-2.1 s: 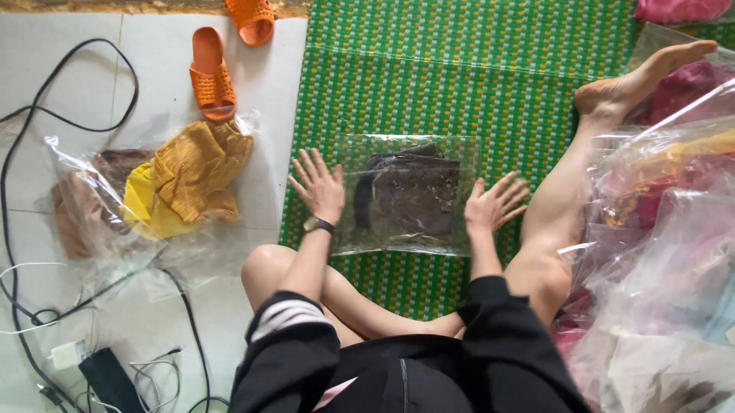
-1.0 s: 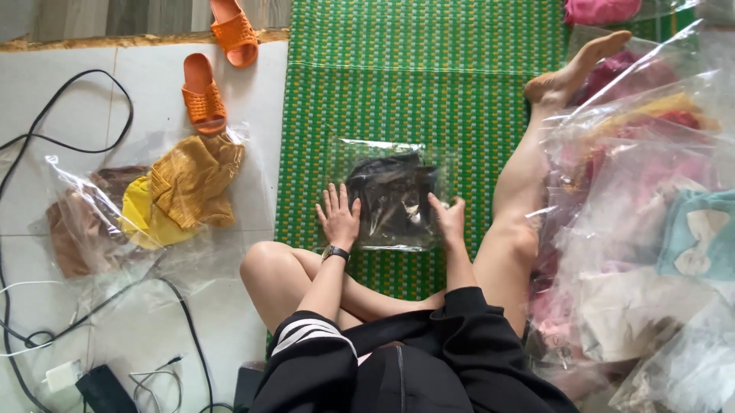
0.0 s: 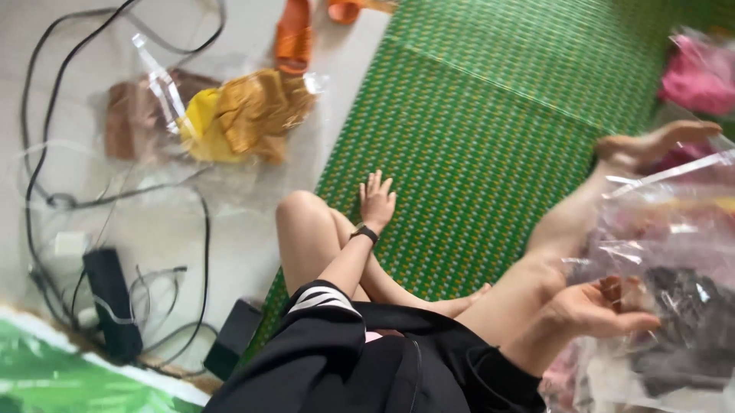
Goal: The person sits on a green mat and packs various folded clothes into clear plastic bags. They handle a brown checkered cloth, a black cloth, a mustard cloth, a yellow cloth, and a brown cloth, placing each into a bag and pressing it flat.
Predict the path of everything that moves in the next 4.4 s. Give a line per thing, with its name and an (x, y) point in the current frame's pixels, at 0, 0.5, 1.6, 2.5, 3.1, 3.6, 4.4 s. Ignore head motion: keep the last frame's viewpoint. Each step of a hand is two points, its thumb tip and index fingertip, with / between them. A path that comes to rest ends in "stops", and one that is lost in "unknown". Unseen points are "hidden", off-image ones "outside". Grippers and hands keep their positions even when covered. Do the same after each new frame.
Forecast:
mustard shorts: (264, 112) (264, 112) (452, 177) (450, 184) (463, 185) (461, 175) (600, 131)
clear plastic bag: (250, 138) (250, 138) (450, 197) (457, 198) (470, 199) (511, 170) (608, 154)
left hand: (392, 194)/(389, 179) (337, 166)/(318, 154) (447, 240)/(447, 231) (406, 219)/(403, 224) (408, 203)/(402, 210) (399, 188)/(377, 184) (519, 152)/(508, 157)
right hand: (659, 327)/(636, 297) (432, 224)/(431, 218) (463, 234)/(469, 232) (437, 230)/(472, 212) (453, 229)/(451, 228) (618, 277)/(610, 270) (491, 233)/(507, 227)

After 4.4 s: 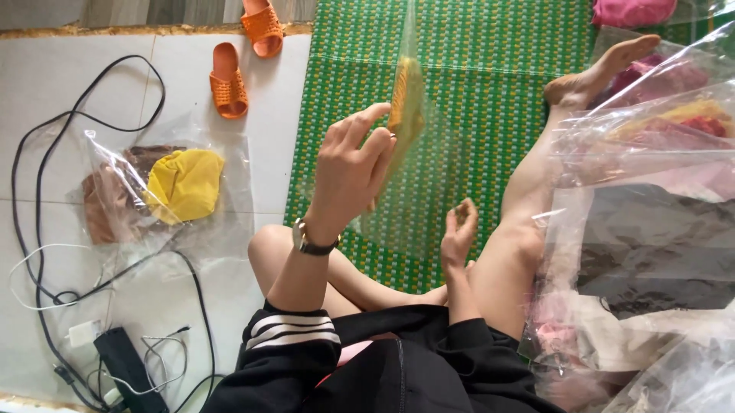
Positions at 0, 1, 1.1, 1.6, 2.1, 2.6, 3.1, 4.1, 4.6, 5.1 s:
mustard shorts: (404, 109) (415, 190) (416, 184) (394, 202) (387, 205) (392, 220) (420, 227) (408, 241) (416, 168) (415, 197)
clear plastic bag: (402, 132) (400, 155) (394, 155) (344, 136) (230, 145) (279, 138) stops
left hand: (394, 139)/(386, 146) (296, 177)/(277, 185) (323, 137)/(311, 128) (133, 163)/(135, 154) (171, 232)/(172, 234) (397, 199)/(380, 155) (414, 211)/(423, 198) (359, 199)/(362, 188) (427, 233)/(433, 220) (405, 270)/(410, 266)
right hand: (451, 213)/(466, 202) (437, 217)/(415, 214) (438, 218)/(418, 216) (414, 227)/(425, 211) (415, 196)/(429, 182) (416, 223)/(422, 220) (468, 217)/(448, 206) (464, 228)/(474, 222) (469, 195)/(488, 184) (471, 201)/(465, 220)

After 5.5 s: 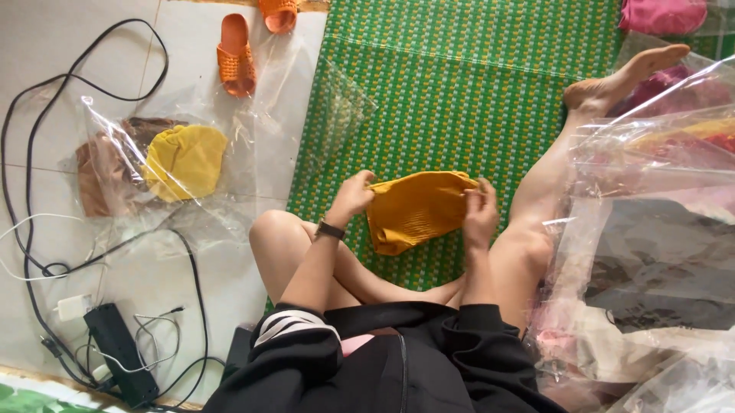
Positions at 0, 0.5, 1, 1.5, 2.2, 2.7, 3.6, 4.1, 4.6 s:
mustard shorts: (420, 209) (414, 219) (467, 205) (486, 205) (457, 196) (427, 168) (414, 175) (362, 97) (362, 97)
clear plastic bag: (299, 120) (299, 125) (373, 131) (386, 150) (393, 151) (384, 135) (392, 142) (383, 135) (392, 141)
left hand: (370, 194)/(372, 182) (305, 173)/(300, 156) (363, 203)/(381, 188) (390, 211)/(383, 183) (419, 195)/(418, 180) (427, 195)/(434, 175) (435, 220)/(444, 202) (436, 214)/(443, 191) (348, 207)/(368, 180)
right hand: (472, 192)/(476, 179) (418, 256)/(419, 212) (484, 211)/(483, 211) (480, 200)/(503, 197) (431, 206)/(455, 195) (424, 200)/(425, 183) (412, 195)/(413, 186) (403, 177)/(392, 151) (461, 133)/(479, 124)

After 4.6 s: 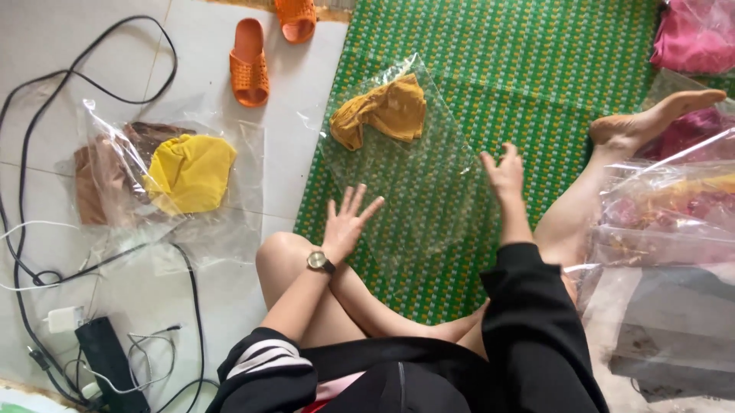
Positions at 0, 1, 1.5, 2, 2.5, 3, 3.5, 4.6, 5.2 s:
mustard shorts: (380, 111) (422, 175) (414, 175) stops
clear plastic bag: (408, 161) (417, 189) (409, 199) stops
left hand: (357, 225)/(380, 199) (348, 214)/(352, 215) (379, 200)/(381, 176) (403, 193)/(406, 170) (404, 190)/(407, 168) (405, 190)/(407, 166) (398, 197)/(394, 172) (387, 200)/(376, 176) (385, 204)/(374, 179)
right hand: (480, 156)/(500, 147) (488, 237)/(501, 224) (406, 206)/(418, 180) (407, 193)/(418, 169) (408, 190)/(418, 166) (408, 190)/(418, 166) (433, 193)/(455, 173) (409, 169)/(421, 149) (400, 219)/(411, 198)

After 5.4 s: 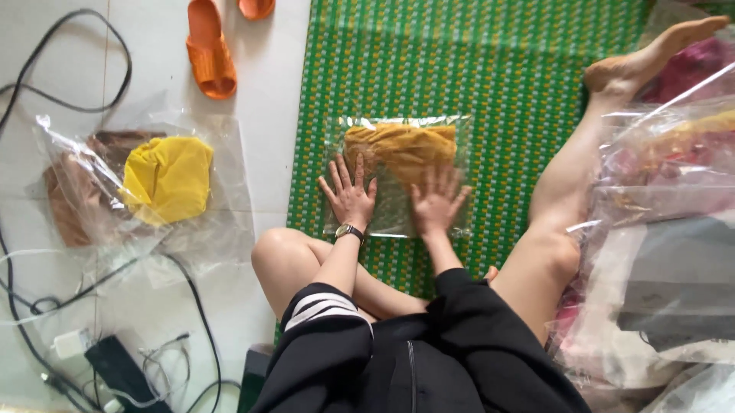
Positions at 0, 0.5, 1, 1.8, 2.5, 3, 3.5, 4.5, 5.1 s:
mustard shorts: (402, 149) (407, 161) (604, 129) hidden hidden hidden hidden outside outside
clear plastic bag: (397, 176) (401, 183) (555, 146) hidden hidden hidden hidden outside outside
bright yellow shirt: (168, 179) (168, 179) (168, 179) (168, 179) (168, 163) (218, 174) (339, 149) (445, 154) (544, 219)
clear plastic bag: (179, 194) (179, 194) (179, 194) (179, 194) (179, 173) (274, 153) (378, 192) (509, 245) hidden
left hand: (376, 180)/(361, 156) (377, 182)/(363, 159) (376, 194)/(364, 171) (320, 175)/(300, 165) (201, 206)/(200, 219) (376, 168)/(374, 167) (338, 154)/(333, 156) (353, 136)/(368, 135) (467, 195)/(478, 199)
right hand: (412, 185)/(429, 165) (434, 185)/(450, 186) (547, 206)/(569, 197) (384, 236)/(395, 209) (385, 235)/(397, 207) (421, 216)/(429, 198) (476, 219)/(497, 202) (464, 214)/(473, 207) (449, 217)/(441, 209)

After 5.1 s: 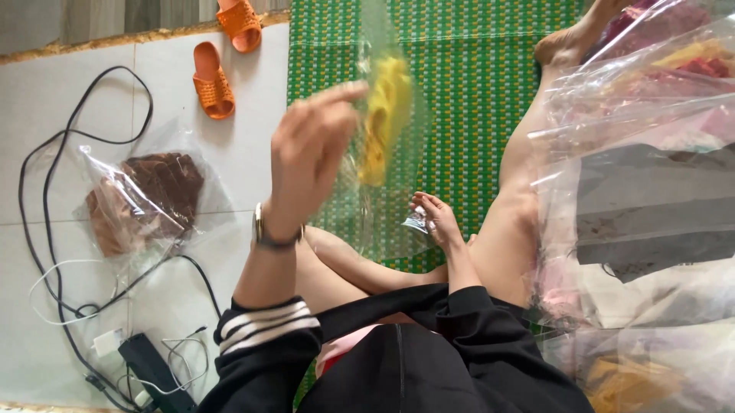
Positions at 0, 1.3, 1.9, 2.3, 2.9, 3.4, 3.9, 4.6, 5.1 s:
bright yellow shirt: (385, 118) (409, 168) (386, 174) (398, 172) (394, 136) (382, 145) (384, 147) (387, 148) (385, 188)
clear plastic bag: (385, 143) (275, 163) (232, 175) stops
left hand: (351, 126)/(359, 127) (174, 247)/(166, 250) (406, 200)/(378, 168) (379, 209)/(373, 194) (286, 165)/(275, 148) (310, 199)/(314, 190) (319, 198)/(310, 198) (350, 215)/(363, 196) (358, 234)/(370, 216)
right hand: (426, 200)/(419, 194) (384, 197)/(390, 175) (426, 182)/(404, 173) (523, 184)/(515, 144) (605, 135)/(586, 115) (469, 185)/(477, 189) (456, 198)/(466, 199) (438, 209)/(423, 192) (443, 225)/(435, 213)

